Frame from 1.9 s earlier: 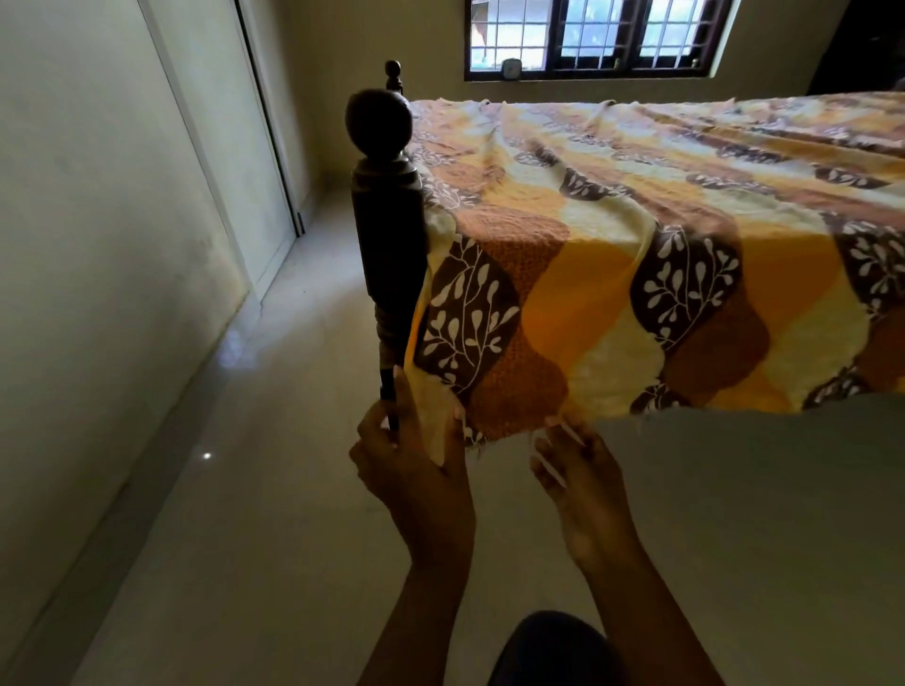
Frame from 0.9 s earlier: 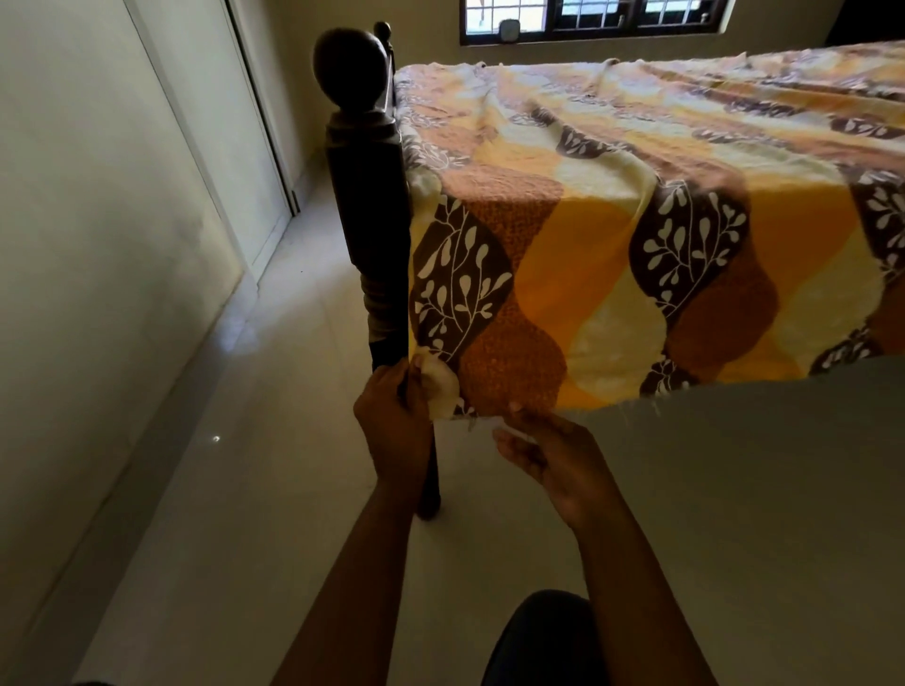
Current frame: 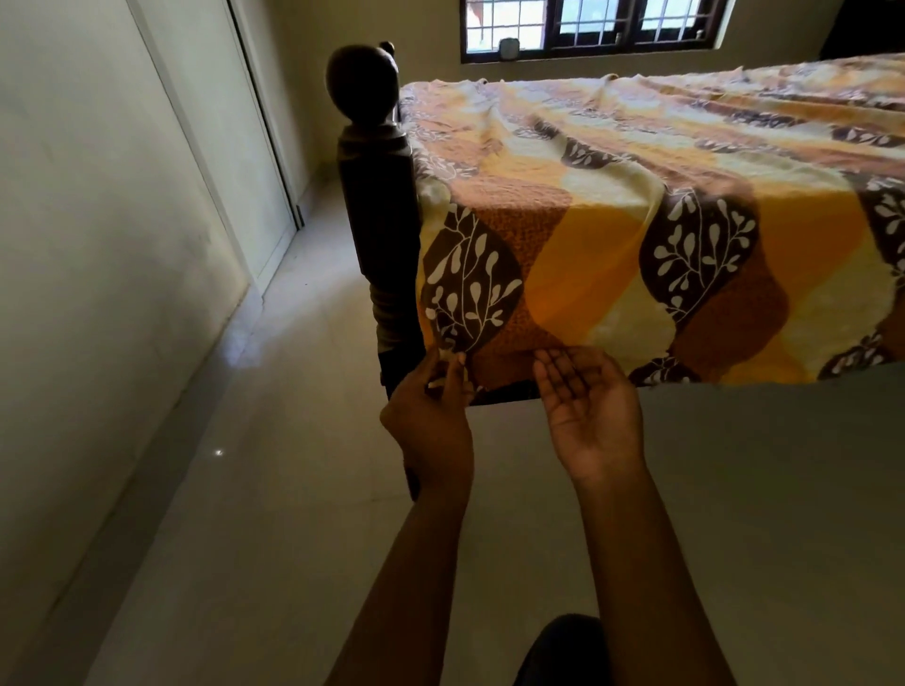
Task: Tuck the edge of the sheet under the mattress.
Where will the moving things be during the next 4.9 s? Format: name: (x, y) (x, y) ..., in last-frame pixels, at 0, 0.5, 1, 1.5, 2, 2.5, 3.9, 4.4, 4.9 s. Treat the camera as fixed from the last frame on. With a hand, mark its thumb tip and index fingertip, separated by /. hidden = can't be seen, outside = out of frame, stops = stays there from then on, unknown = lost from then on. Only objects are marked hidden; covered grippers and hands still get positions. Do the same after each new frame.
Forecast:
orange and brown patterned bed sheet: (665, 198) (682, 189) (674, 194) (679, 191) (705, 184) (706, 185) (800, 164) (785, 172) (779, 167)
left hand: (454, 354)/(438, 337) (403, 330)/(450, 325) (461, 370)/(455, 375) (412, 327)/(477, 318) (499, 337)/(531, 337) (534, 358)/(550, 367) (687, 376)/(682, 379) unknown
right hand: (585, 344)/(560, 339) (610, 317)/(568, 315) (604, 335)/(565, 327) (608, 334)/(566, 326) (583, 360)/(564, 350) (624, 357)/(620, 352) (748, 355)/(745, 354) (752, 349)/(726, 351) (766, 343)/(759, 350)

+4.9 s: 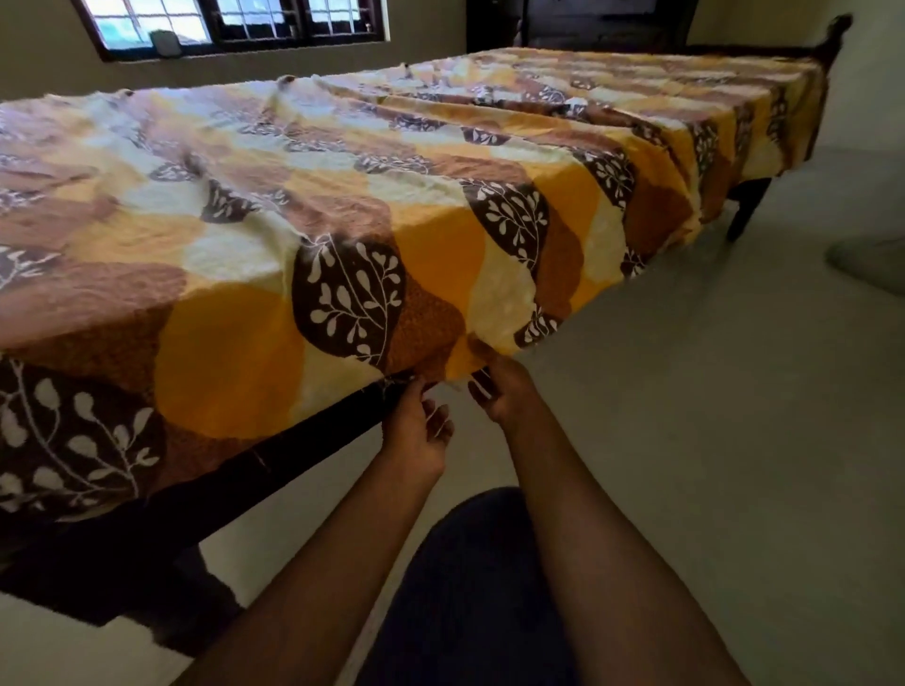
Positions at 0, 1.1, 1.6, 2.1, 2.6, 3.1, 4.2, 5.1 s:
orange and brown patterned bed sheet: (410, 191) (417, 205) (431, 180) (490, 144) (508, 137) (524, 141) (522, 129) (574, 68)
left hand: (428, 369)/(440, 373) (399, 374)/(430, 345) (494, 334)/(499, 329) (561, 272)/(530, 287) (565, 297)/(549, 316) (551, 257)/(561, 262) (568, 278)/(570, 274) unknown
right hand: (466, 339)/(466, 344) (512, 291)/(452, 289) (566, 300)/(545, 306) (580, 260)/(570, 267) (580, 267)/(572, 277) (570, 266)/(580, 284) (614, 247)/(601, 250) (692, 127)/(695, 132)

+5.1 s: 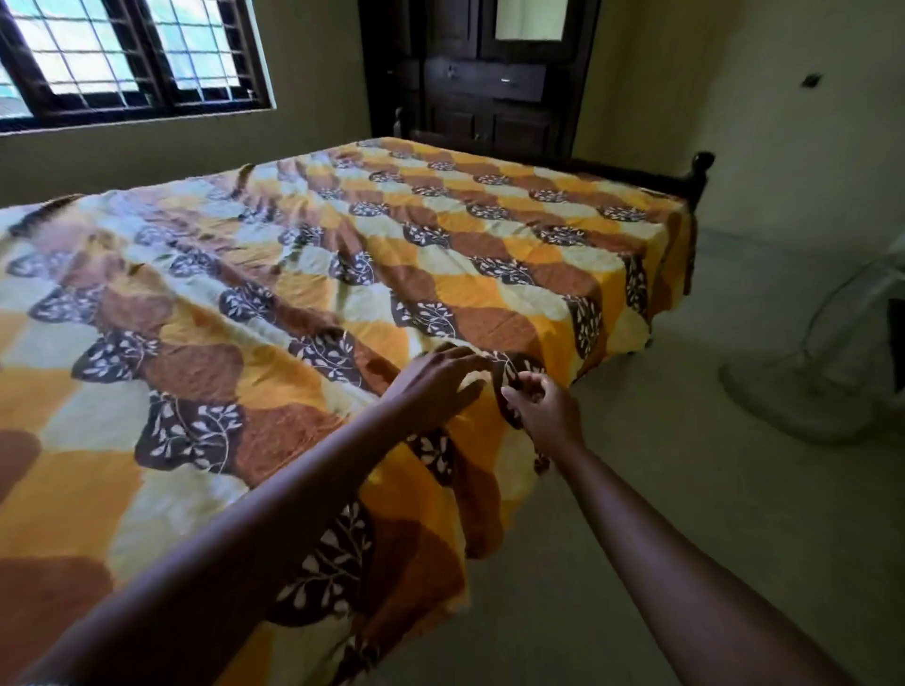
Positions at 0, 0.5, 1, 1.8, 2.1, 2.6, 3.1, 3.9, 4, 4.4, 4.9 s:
orange and brown patterned bed sheet: (332, 304) (354, 287) (416, 282) (417, 335) (378, 351) (355, 372) (365, 380) (370, 383) (365, 383) (357, 395) (341, 408)
right hand: (501, 388)/(511, 383) (548, 342)/(546, 349) (593, 326)/(592, 338) (492, 499)/(473, 517) (471, 509)/(470, 521) (465, 513)/(468, 526) (476, 516)/(480, 521) (502, 465)/(453, 470) (505, 465)/(456, 473) (426, 568)/(402, 571) (430, 557)/(401, 552)

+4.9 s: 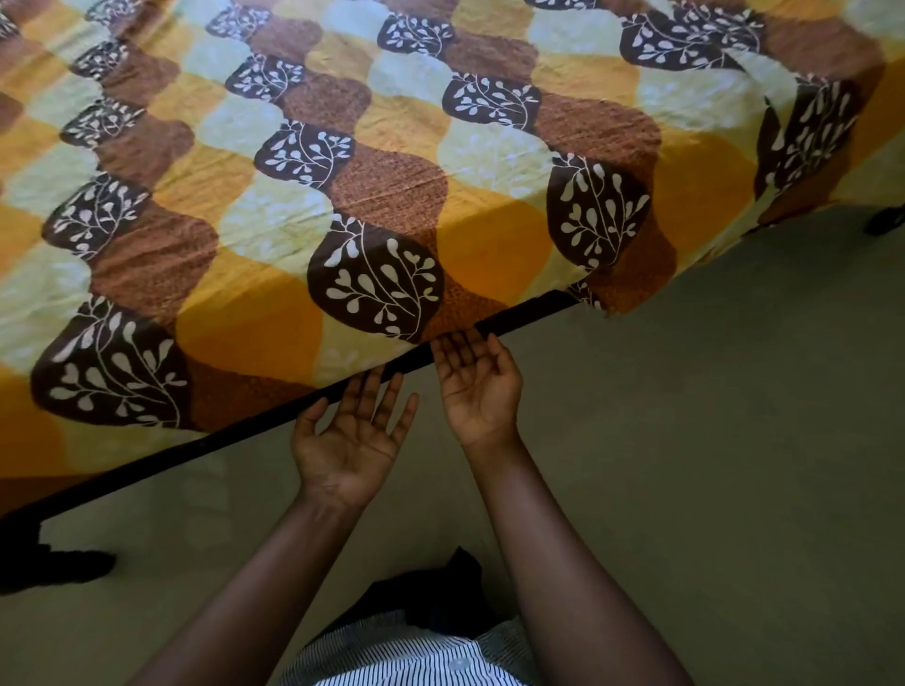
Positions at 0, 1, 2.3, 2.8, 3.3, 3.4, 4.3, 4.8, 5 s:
orange and brown patterned bed sheet: (424, 149) (473, 112) hidden (577, 17) outside outside outside outside outside
left hand: (342, 387)/(371, 360) (529, 308)/(546, 293) unknown
right hand: (481, 334)/(456, 320) (589, 285)/(580, 290) (732, 299)/(717, 287) (753, 109)/(751, 95) (705, 116)/(686, 99) (739, 95)/(723, 73) unknown

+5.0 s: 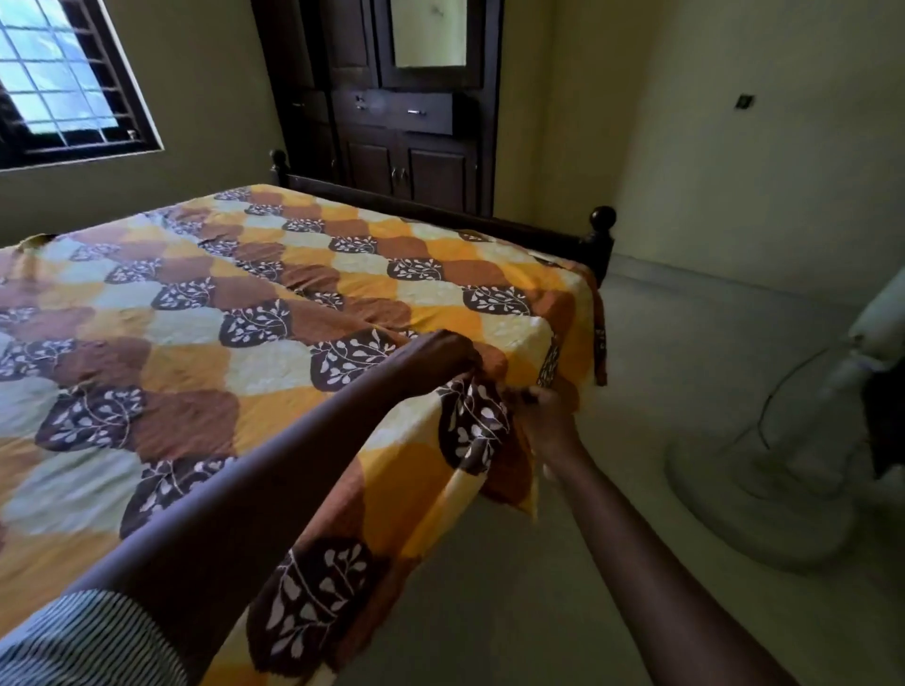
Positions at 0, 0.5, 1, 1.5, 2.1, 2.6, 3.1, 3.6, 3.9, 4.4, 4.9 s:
orange and brown patterned bed sheet: (269, 347) (259, 381) (256, 433) (267, 439) (274, 463) (274, 463) (270, 460) (266, 473) (263, 470) (221, 486) (209, 502)
right hand: (500, 383)/(497, 401) (498, 480)/(507, 477) (450, 520)/(422, 538) (474, 539)/(472, 542) (450, 576)/(453, 579) (435, 568)/(439, 574) (462, 563)/(448, 556) (459, 525)/(417, 517) (451, 510)/(427, 526) (355, 647)/(355, 648) (390, 630)/(347, 628)

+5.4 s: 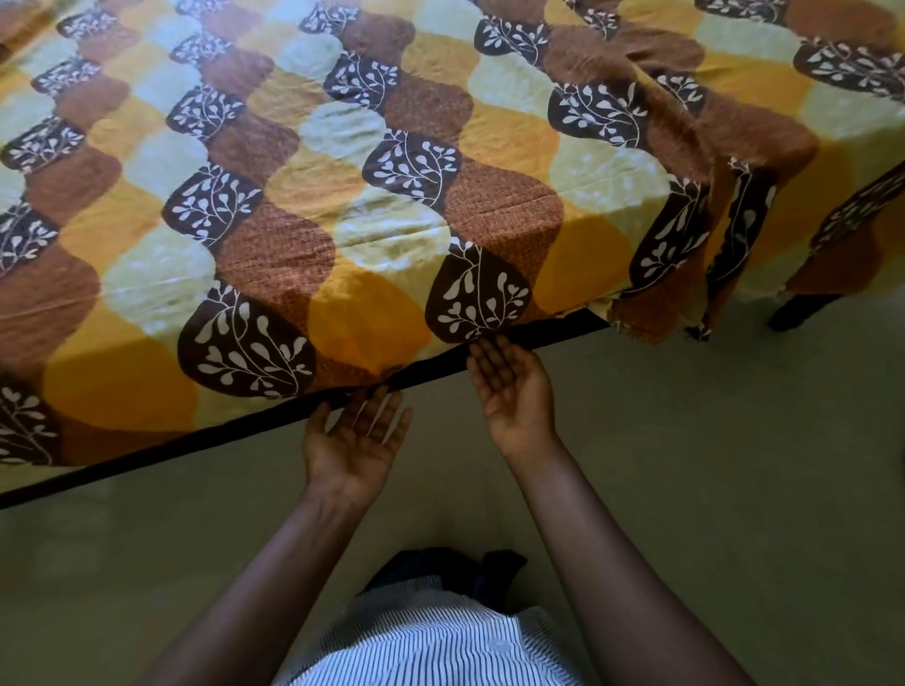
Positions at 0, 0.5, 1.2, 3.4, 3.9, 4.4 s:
left hand: (337, 392)/(381, 378) (292, 379)/(364, 349) (475, 349)/(503, 334) unknown
right hand: (503, 346)/(479, 336) (484, 350)/(447, 342) (586, 323)/(575, 318) (461, 195)/(466, 171) (456, 205)/(457, 183) (776, 65)/(742, 60)

